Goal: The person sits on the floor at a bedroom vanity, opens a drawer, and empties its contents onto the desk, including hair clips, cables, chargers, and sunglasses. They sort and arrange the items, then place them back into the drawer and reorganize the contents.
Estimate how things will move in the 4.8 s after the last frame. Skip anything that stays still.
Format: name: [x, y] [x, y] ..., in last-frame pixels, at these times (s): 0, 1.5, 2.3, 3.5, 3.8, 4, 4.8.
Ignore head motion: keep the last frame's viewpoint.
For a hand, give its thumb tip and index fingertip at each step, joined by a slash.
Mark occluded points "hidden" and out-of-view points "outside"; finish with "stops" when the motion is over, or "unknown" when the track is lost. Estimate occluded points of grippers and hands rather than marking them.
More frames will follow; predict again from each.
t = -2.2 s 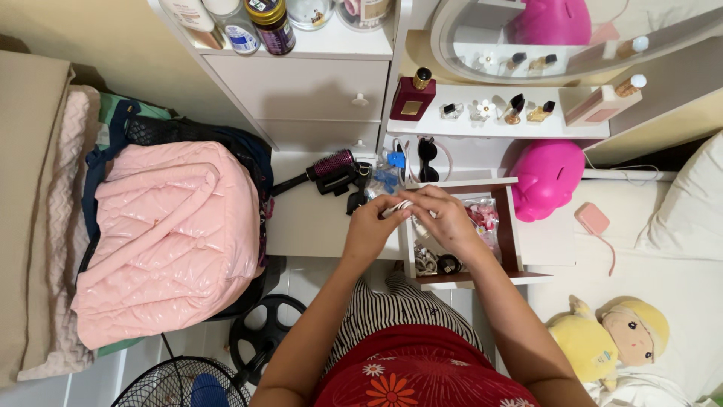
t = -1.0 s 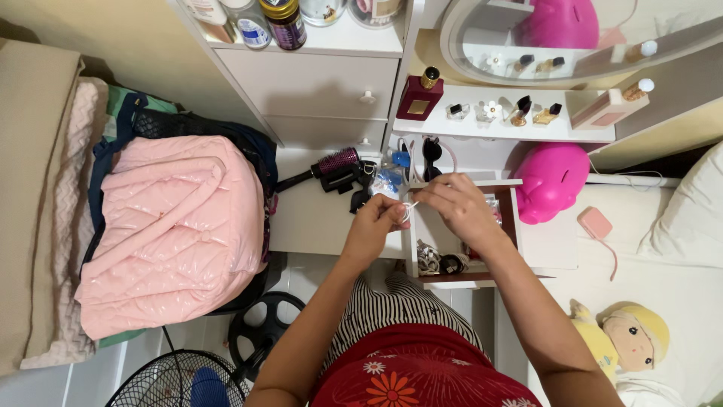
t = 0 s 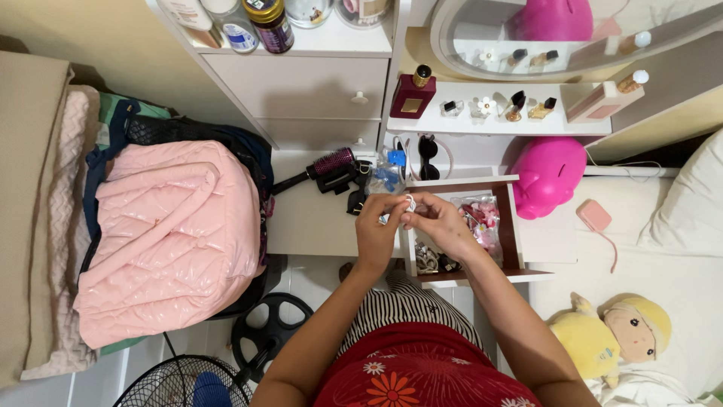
coiled white cable: [408, 205] [438, 204] [451, 254] [439, 262] stops
black rectangular charger: [338, 179] [338, 179] [338, 179] [338, 179] [338, 179] [343, 174] [405, 205]
left hand: [404, 206]/[402, 196] [433, 205]/[434, 194] [443, 261]/[446, 258] [391, 205]/[391, 203] [319, 179]/[314, 157] [346, 183]/[345, 177] [385, 195]/[389, 196]
right hand: [407, 217]/[401, 202] [440, 210]/[447, 204] [458, 260]/[459, 256] [398, 201]/[393, 198] [373, 223]/[372, 220] [375, 239]/[373, 233] [401, 211]/[398, 201]

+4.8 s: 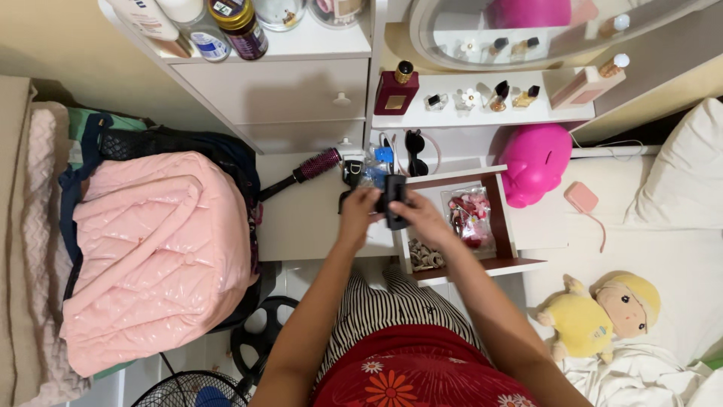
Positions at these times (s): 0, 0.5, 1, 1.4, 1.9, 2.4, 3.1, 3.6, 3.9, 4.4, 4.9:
black rectangular charger: [395, 201] [451, 214] [472, 245] [483, 251] [473, 253] stops
clear plastic bag with blue items: [378, 166] [378, 166] [378, 166] [378, 166] [378, 166] [378, 166] [374, 175] [365, 166] [403, 178] [440, 220] [469, 216]
left hand: [375, 192]/[379, 192] [450, 219]/[437, 213] [479, 248]/[475, 226] [475, 254]/[482, 240] [472, 230]/[471, 222] [373, 158]/[358, 153] [364, 172]/[360, 166] [364, 176]/[350, 153] [397, 198]/[387, 170] [440, 209]/[435, 203] [471, 211]/[456, 200]
right hand: [392, 208]/[388, 197] [452, 215]/[448, 207] [503, 212]/[503, 200] [496, 219]/[495, 209] [466, 201]/[461, 194] [409, 179]/[401, 174] [462, 204]/[455, 201] [443, 198]/[438, 190] [422, 182]/[411, 181] [454, 207]/[455, 203] [507, 216]/[506, 207]

